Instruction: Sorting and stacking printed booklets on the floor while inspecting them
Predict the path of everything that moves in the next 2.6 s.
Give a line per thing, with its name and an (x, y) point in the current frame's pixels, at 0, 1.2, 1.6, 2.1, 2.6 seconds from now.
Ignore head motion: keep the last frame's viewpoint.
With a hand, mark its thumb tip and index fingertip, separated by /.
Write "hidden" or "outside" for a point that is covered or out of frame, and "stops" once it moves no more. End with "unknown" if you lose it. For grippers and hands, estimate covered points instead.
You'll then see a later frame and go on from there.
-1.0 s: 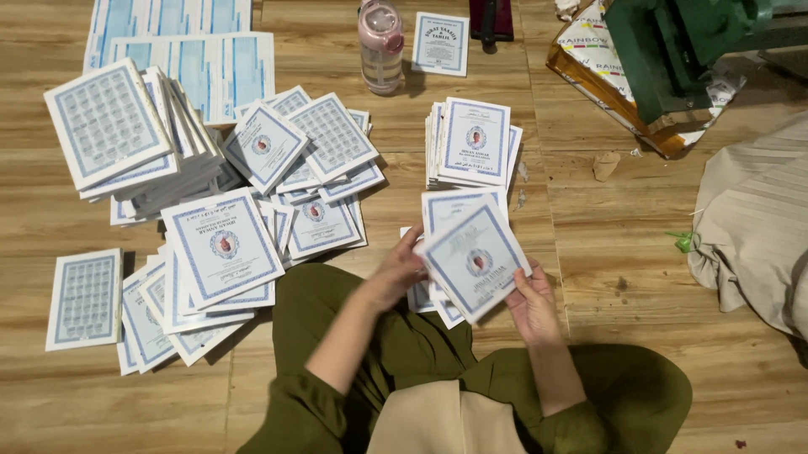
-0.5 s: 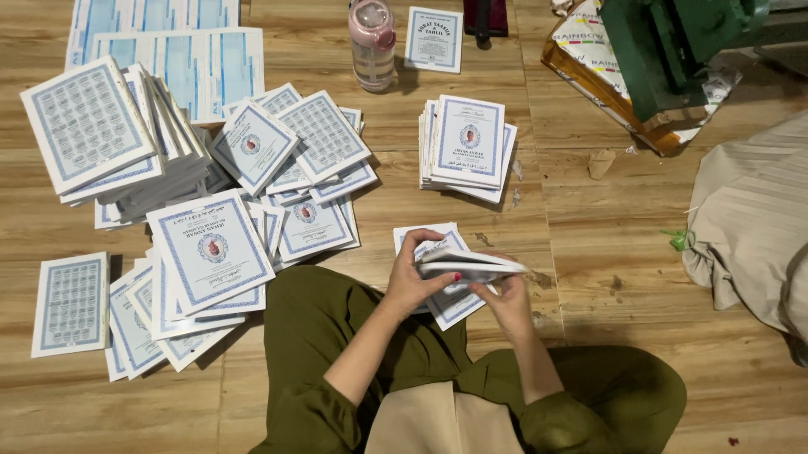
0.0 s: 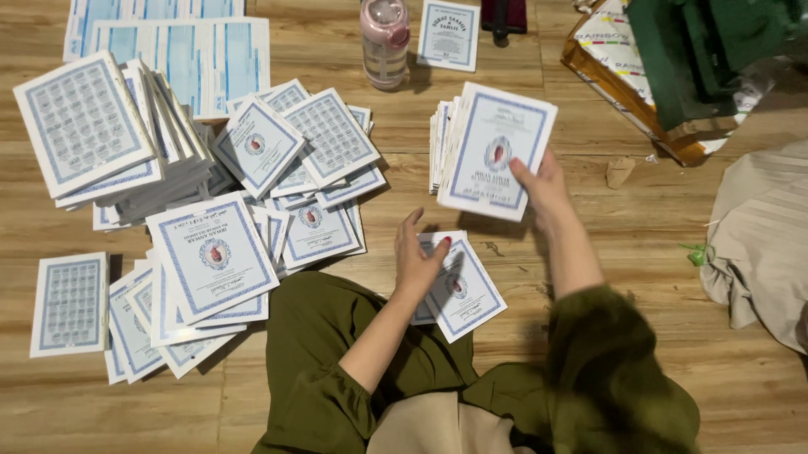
bunch of blue-bordered white booklets: (497, 153) (470, 132) stops
blue-bordered booklet with portrait: (460, 288) (507, 302) (447, 269) (429, 282) (455, 179)
left hand: (451, 243)/(423, 211) (438, 239)/(445, 199) (377, 235)/(375, 246) (435, 281)/(465, 236) (434, 189)/(434, 177)
right hand: (506, 164)/(525, 141) (510, 275)/(506, 261) (476, 272)/(479, 261) (449, 287)/(457, 266) (478, 209)/(481, 193)

